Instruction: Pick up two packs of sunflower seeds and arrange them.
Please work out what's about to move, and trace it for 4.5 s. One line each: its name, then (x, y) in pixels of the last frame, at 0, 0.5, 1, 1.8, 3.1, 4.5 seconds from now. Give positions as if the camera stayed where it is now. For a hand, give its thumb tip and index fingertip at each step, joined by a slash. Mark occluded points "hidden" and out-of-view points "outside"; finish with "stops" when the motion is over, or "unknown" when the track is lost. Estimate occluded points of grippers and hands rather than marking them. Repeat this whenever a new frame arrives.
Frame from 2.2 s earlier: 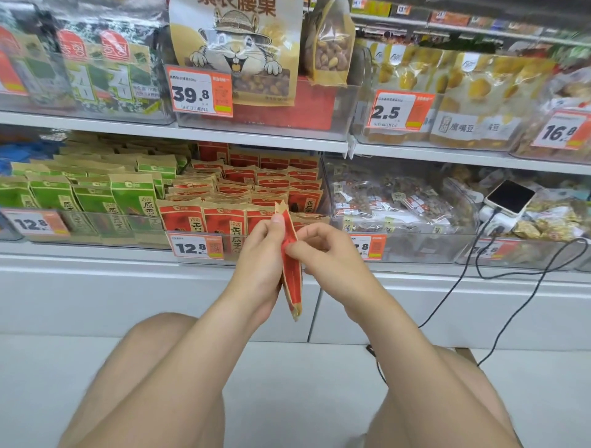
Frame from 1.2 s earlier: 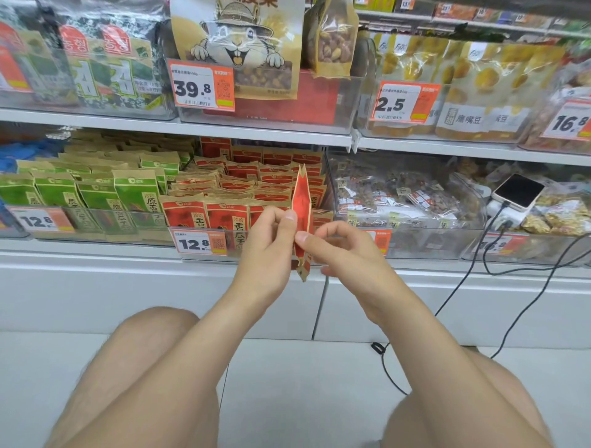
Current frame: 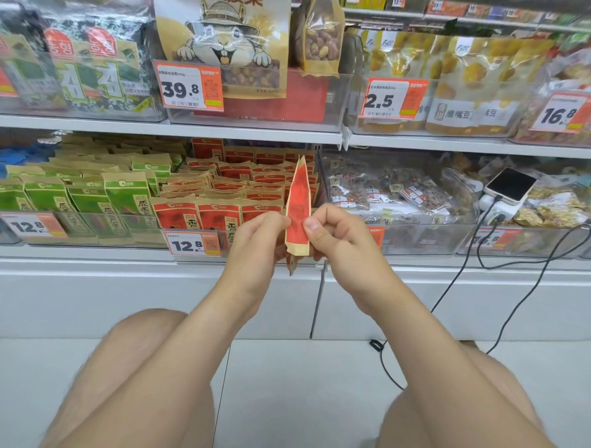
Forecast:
red and tan sunflower seed pack: (297, 212) (262, 234) (272, 262) (312, 266) (308, 222) (307, 204)
left hand: (285, 222)/(294, 238) (266, 212)/(225, 197) (242, 204)/(267, 214) (279, 208)/(300, 217) (303, 226)/(297, 244) (291, 221)/(295, 244)
right hand: (308, 223)/(308, 240) (289, 237)/(286, 258) (292, 249)/(286, 254) (289, 229)/(309, 214) (311, 214)/(317, 243) (305, 235)/(314, 245)

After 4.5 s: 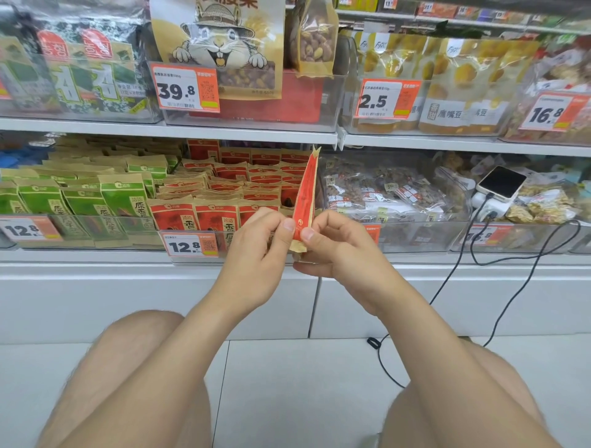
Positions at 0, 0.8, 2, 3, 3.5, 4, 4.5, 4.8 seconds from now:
red and tan sunflower seed pack: (305, 203) (292, 235) (297, 269) (295, 261) (280, 240) (289, 226) (325, 173) (302, 153)
left hand: (289, 220)/(293, 243) (292, 223)/(294, 238) (297, 219)/(309, 229) (262, 210)/(269, 212) (250, 209)/(276, 235) (273, 203)/(274, 223) (266, 204)/(283, 203) (276, 206)/(277, 194)
right hand: (303, 234)/(312, 243) (303, 236)/(309, 251) (313, 218)/(298, 227) (308, 240)/(300, 241) (306, 229)/(302, 276) (300, 241)/(313, 205) (331, 169)/(328, 165) (313, 154)/(317, 139)

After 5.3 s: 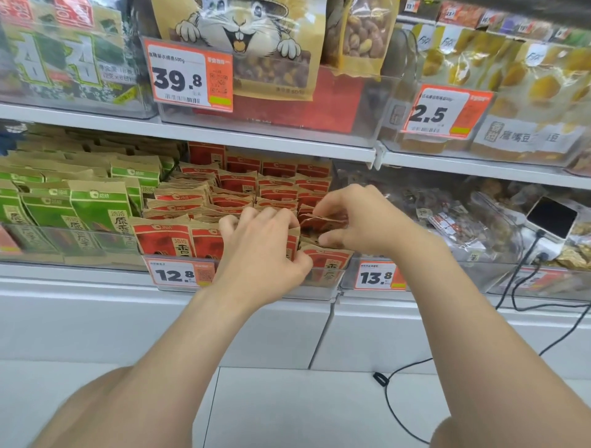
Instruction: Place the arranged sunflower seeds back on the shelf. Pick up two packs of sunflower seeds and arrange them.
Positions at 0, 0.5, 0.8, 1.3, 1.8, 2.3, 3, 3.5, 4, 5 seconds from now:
red and tan sunflower seed pack: hidden hidden hidden (312, 192) (312, 192) (309, 206) (369, 206) (314, 282) (306, 314) (325, 246)
left hand: (306, 245)/(300, 224) (309, 243)/(299, 222) (308, 242)/(300, 222) (306, 239)/(298, 221) (305, 239)/(296, 221) (305, 241)/(305, 220) (301, 205)/(308, 192) (291, 214)/(286, 206) (305, 239)/(319, 260) (317, 235)/(294, 286)
right hand: (318, 242)/(314, 212) (319, 227)/(307, 204) (317, 236)/(314, 221) (324, 214)/(312, 211) (330, 195)/(327, 209) (323, 196)/(317, 198) (397, 173)/(387, 150) (349, 230)/(329, 226) (328, 259)/(311, 263) (317, 281)/(321, 305)

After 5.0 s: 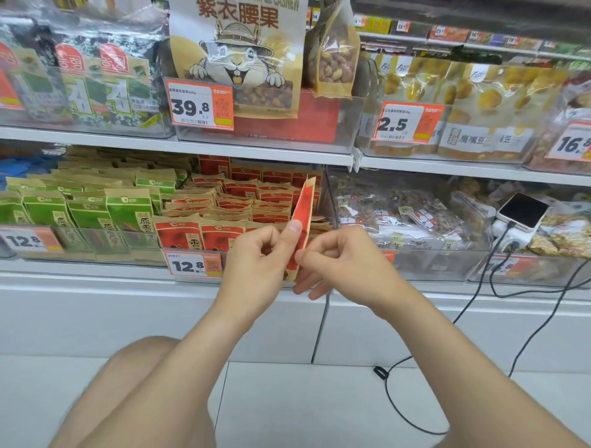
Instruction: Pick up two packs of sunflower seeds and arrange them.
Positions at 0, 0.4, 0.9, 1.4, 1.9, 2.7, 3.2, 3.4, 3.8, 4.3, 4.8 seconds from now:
red and tan sunflower seed pack: (300, 224) (302, 225) (288, 225) (307, 269) (296, 284) (292, 268) (309, 233) (307, 231) (320, 215) stops
left hand: (297, 219)/(282, 262) (295, 214)/(289, 256) (291, 215)/(277, 209) (272, 216)/(298, 227) (283, 230)/(297, 239) (274, 216)/(286, 218) (298, 233)/(298, 252) (294, 229)/(296, 247) (299, 236)/(295, 261) (302, 229)/(305, 258) (305, 232)/(305, 262)
right hand: (300, 258)/(303, 275) (305, 253)/(305, 268) (314, 258)/(327, 273) (320, 232)/(323, 260) (294, 241)/(306, 233) (281, 266)/(303, 267) (312, 230)/(317, 253) (298, 247)/(320, 250) (308, 232)/(316, 260) (314, 242)/(316, 260) (308, 263)/(313, 269)

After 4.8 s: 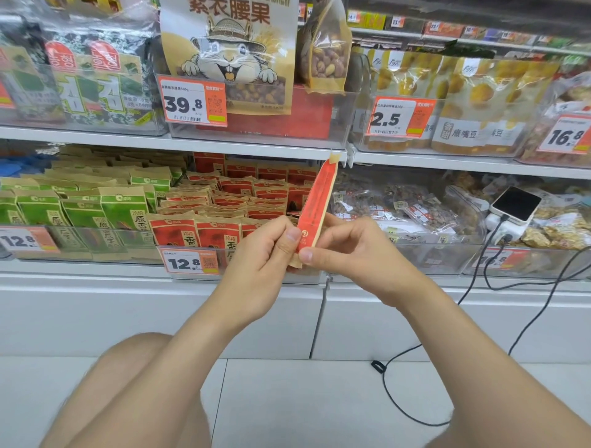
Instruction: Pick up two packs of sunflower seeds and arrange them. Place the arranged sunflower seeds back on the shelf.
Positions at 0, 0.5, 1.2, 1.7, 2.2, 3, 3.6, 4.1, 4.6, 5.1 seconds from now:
red and tan sunflower seed pack: (315, 211) (304, 210) (317, 241) (296, 260) (308, 261) (355, 178) (331, 179) (303, 204) (297, 214) (296, 206)
left hand: (298, 227)/(299, 256) (310, 231)/(289, 238) (297, 240)/(307, 236) (275, 217)/(301, 227) (305, 219)/(299, 242) (268, 202)/(282, 198) (304, 212)/(294, 222) (263, 196)/(293, 192) (277, 193)/(292, 189) (270, 197)/(295, 191)
right hand: (302, 257)/(307, 264) (296, 266)/(306, 268) (323, 237)/(333, 206) (321, 225)/(312, 246) (341, 212)/(331, 234) (370, 179)/(385, 177) (340, 182)/(351, 179) (317, 200)/(303, 194) (311, 222)/(311, 218) (304, 211)/(300, 203)

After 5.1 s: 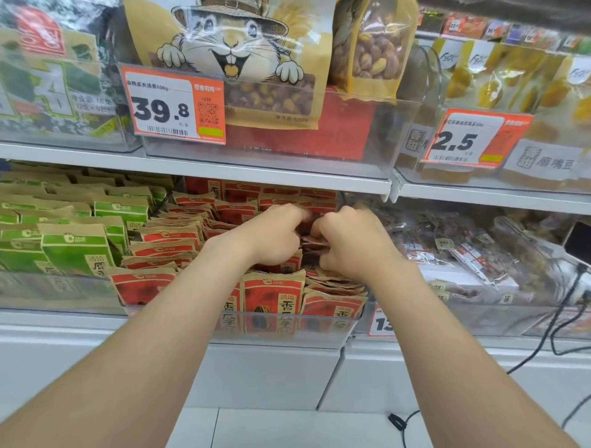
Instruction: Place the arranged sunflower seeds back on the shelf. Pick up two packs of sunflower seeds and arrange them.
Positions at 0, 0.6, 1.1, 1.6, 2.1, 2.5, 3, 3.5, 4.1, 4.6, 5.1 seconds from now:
red and tan sunflower seed pack: (314, 245) (321, 252) (316, 257) hidden hidden hidden hidden hidden hidden hidden hidden
red and tan sunflower seed pack: (314, 218) (314, 218) (314, 218) (329, 230) (380, 240) (320, 336) (333, 348) (361, 299) (359, 264) (367, 259) (312, 329)
left hand: (280, 231)/(312, 222) (278, 229)/(310, 208) (281, 232)/(309, 210) (298, 214)/(317, 210) (338, 188)/(351, 185) (319, 274)/(327, 294) (336, 273)/(344, 303) (369, 294)/(342, 311) (362, 300)/(344, 342) (351, 288)/(357, 326) (296, 266)/(314, 258)
right hand: (325, 253)/(319, 240) (345, 244)/(328, 248) (334, 251)/(323, 257) (343, 239)/(350, 265) (414, 221)/(419, 216) (342, 289)/(341, 299) (349, 277)/(347, 313) (378, 269)/(381, 305) (368, 279)/(356, 313) (378, 274)/(394, 318) (347, 302)/(331, 348)

